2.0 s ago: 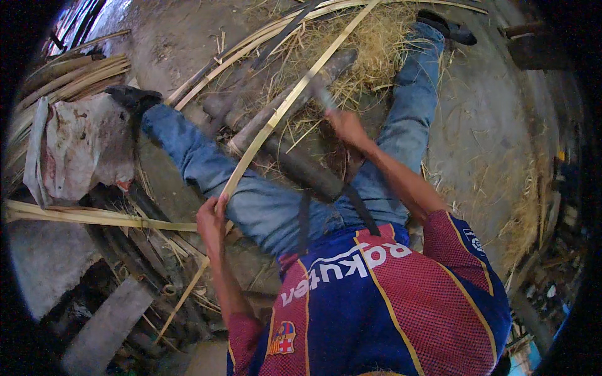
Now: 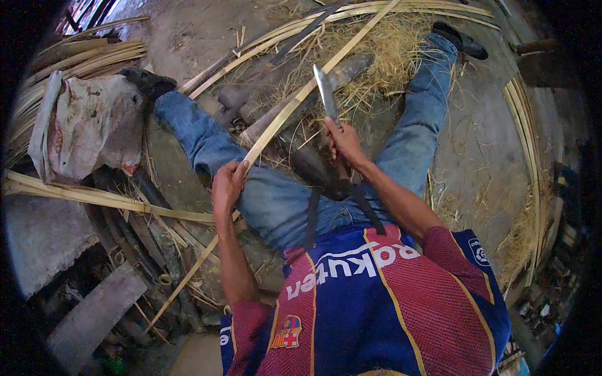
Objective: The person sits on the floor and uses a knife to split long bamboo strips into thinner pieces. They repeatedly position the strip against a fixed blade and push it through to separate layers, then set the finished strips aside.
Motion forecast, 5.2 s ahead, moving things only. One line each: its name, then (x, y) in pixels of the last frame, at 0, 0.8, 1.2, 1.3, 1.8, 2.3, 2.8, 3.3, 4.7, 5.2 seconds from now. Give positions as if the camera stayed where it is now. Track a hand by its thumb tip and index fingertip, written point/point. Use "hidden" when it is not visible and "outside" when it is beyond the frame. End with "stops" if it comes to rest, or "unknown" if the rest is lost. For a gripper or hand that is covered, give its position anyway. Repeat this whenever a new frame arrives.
large knife with wooden handle: (331, 110) (315, 128) (358, 113) (359, 118) (375, 115) (356, 97) (334, 82) (338, 108) (322, 107) (299, 136)
long pale bamboo strip: (292, 105) (322, 101) (342, 99) (343, 96) (365, 79) (361, 81) (330, 72) (327, 79) (310, 105) (311, 101)
left hand: (245, 162)/(242, 177) (275, 171)/(267, 171) (311, 163)/(300, 135) (319, 155)/(310, 128) (329, 140)/(328, 131) (249, 141)/(256, 136) (284, 128)/(284, 140) (280, 136)/(275, 152) (268, 166)/(270, 176) (280, 149)/(280, 153)
right hand: (323, 123)/(324, 136) (319, 150)/(322, 149) (346, 132)/(349, 135) (347, 138)/(349, 141) (359, 124)/(360, 137) (341, 107)/(347, 112) (335, 104)/(345, 96) (345, 124)/(353, 121) (312, 124)/(314, 137) (300, 169)/(308, 173)

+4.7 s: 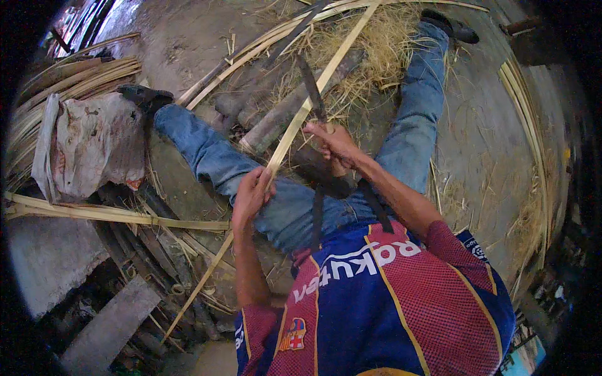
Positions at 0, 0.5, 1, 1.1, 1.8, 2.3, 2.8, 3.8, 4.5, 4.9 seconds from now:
large knife with wooden handle: (319, 108) (299, 139) (359, 83) (347, 78) (314, 146) (350, 79) (322, 100) (337, 93) (326, 90) (303, 141)
long pale bamboo strip: (307, 107) (308, 103) (300, 92) (293, 91) (295, 90) (308, 91) (297, 129) (303, 122) (303, 109) (294, 111)
left hand: (270, 171)/(273, 181) (280, 153)/(281, 158) (270, 160)/(268, 161) (265, 164)/(263, 165) (268, 175)/(266, 163) (269, 178)/(267, 173) (251, 202)/(246, 203) (155, 208)/(155, 207) (286, 150)/(281, 142) (266, 140)/(264, 156)
right hand: (310, 126)/(314, 139) (302, 172)/(310, 175) (346, 105)/(361, 120) (348, 94)/(364, 107) (324, 145)/(343, 143) (344, 94)/(360, 104) (313, 113)/(320, 121) (320, 104)/(326, 110) (320, 106)/(327, 117) (314, 147)/(326, 149)

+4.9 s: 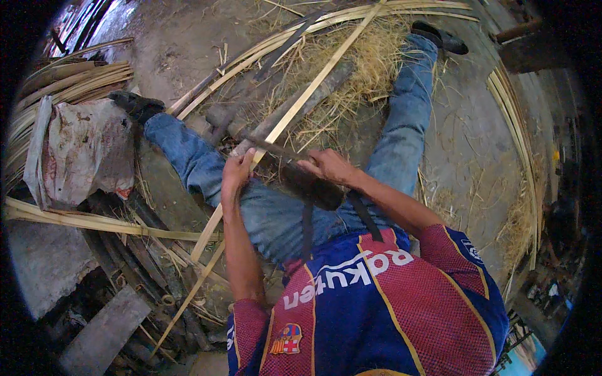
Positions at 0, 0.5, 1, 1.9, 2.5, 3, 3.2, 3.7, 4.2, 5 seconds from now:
large knife with wooden handle: (291, 154) (318, 121) (314, 121) (324, 104) (330, 100) (371, 79) (374, 80) (341, 89) (315, 129) (325, 109)
long pale bamboo strip: (282, 124) (273, 136) (266, 154) (274, 143) (260, 155) (246, 134) (273, 135) (277, 142) (272, 145) (276, 142)
left hand: (254, 153)/(253, 169) (236, 190)/(232, 206) (219, 226)/(217, 240) (264, 159)/(257, 176) (237, 192)/(231, 210) (220, 213)/(219, 205) (254, 170)/(251, 165) (269, 159)/(267, 170) (269, 153)/(267, 167) (273, 157)/(264, 147)
right hand: (302, 160)/(314, 161) (320, 136)/(337, 139) (329, 119)/(344, 126) (326, 122)/(343, 129) (345, 102)/(358, 109) (369, 88)/(361, 104) (368, 88)/(358, 104) (343, 97)/(355, 111) (319, 131)/(329, 141) (325, 119)/(336, 128)

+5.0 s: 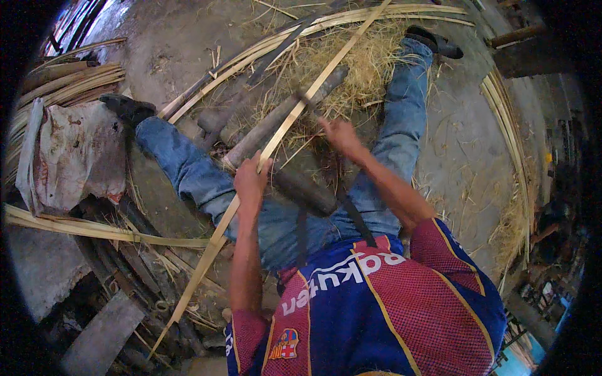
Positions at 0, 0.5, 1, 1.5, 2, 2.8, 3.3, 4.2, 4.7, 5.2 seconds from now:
large knife with wooden handle: (318, 115) (305, 147) (326, 107) (322, 116) (321, 112) (281, 154) (315, 106) (294, 155) (305, 135) (327, 102)
long pale bamboo strip: (269, 149) (269, 148) (262, 157) (251, 168) (249, 177) (238, 176) (241, 179) (254, 165) (253, 174) (233, 188)
left hand: (265, 164)/(256, 154) (259, 159)/(254, 169) (251, 174)/(248, 170) (216, 226)/(210, 216) (208, 254)/(203, 244) (224, 227)/(221, 225) (210, 258)/(206, 255) (258, 160)/(252, 156) (245, 191)/(238, 186) (203, 248)/(199, 240)
right hand: (318, 125)/(329, 134) (312, 145)/(324, 153) (329, 119)/(339, 129) (330, 120)/(340, 130) (332, 111)/(342, 115) (289, 165)/(304, 164) (314, 120)/(331, 129) (306, 153)/(322, 156) (317, 140)/(334, 143) (333, 110)/(348, 122)

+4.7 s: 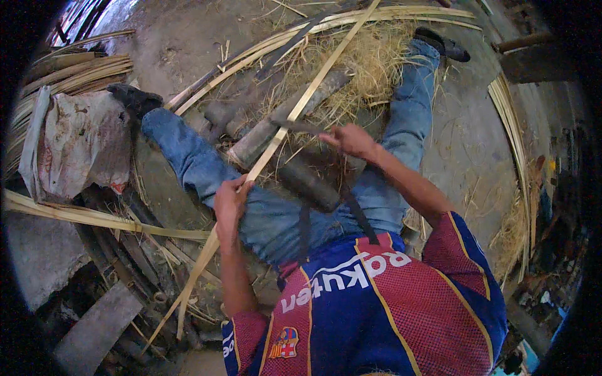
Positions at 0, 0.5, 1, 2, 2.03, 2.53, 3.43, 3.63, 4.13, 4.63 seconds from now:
large knife with wooden handle: (312, 131) (335, 99) (320, 116) (310, 134) (320, 128) (321, 118) (352, 87) (377, 79) (343, 107) (333, 106)
long pale bamboo strip: (259, 166) (238, 179) (244, 170) (256, 169) (253, 172) (235, 194) (232, 193) (226, 159) (257, 156) (254, 162)
left hand: (250, 183)/(243, 178) (205, 238)/(201, 231) (232, 157)/(227, 154) (256, 166)/(252, 183) (253, 171)/(250, 188) (214, 226)/(212, 242) (202, 237)/(206, 250) (211, 224)/(216, 224) (269, 144)/(262, 138) (268, 147)/(266, 145)
right hand: (323, 136)/(341, 140) (341, 107)/(355, 120) (326, 127)/(340, 141) (325, 119)/(338, 127) (331, 117)/(344, 125) (334, 113)/(345, 123) (352, 94)/(361, 100) (373, 78)/(371, 93) (342, 119)/(349, 129) (335, 118)/(345, 126)

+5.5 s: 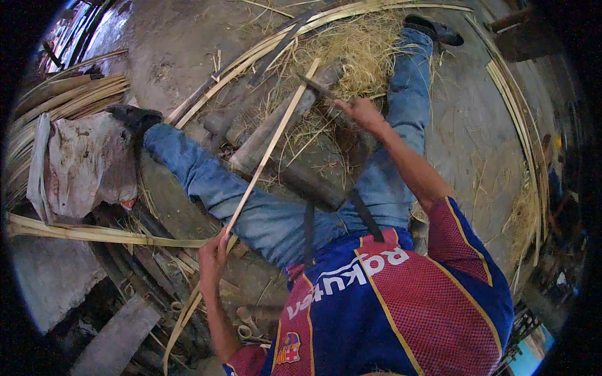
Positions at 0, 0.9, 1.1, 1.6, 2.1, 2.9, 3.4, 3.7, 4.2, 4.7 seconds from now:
large knife with wooden handle: (331, 96) (322, 114) (329, 103) (326, 106) (335, 90) (297, 156) (325, 109) (324, 111) (353, 83) (323, 112)
long pale bamboo strip: (241, 205) (250, 185) (246, 188) (238, 198) (239, 200) (248, 192) (250, 188) (247, 189) (246, 188) (245, 183)
left hand: (225, 236)/(225, 226) (242, 207)/(235, 199) (239, 209)/(233, 201) (222, 235)/(218, 226) (224, 239)/(219, 230) (262, 169)/(258, 175) (262, 170)/(258, 175) (261, 173)/(257, 180) (260, 171)/(257, 178) (263, 159)/(263, 166)
right hand: (330, 110)/(349, 122) (325, 125)/(340, 134) (331, 120)/(346, 125) (334, 102)/(351, 112) (339, 98)/(354, 103) (305, 158)/(322, 161) (329, 116)/(343, 126) (331, 112)/(345, 122) (342, 98)/(353, 105) (325, 121)/(333, 131)

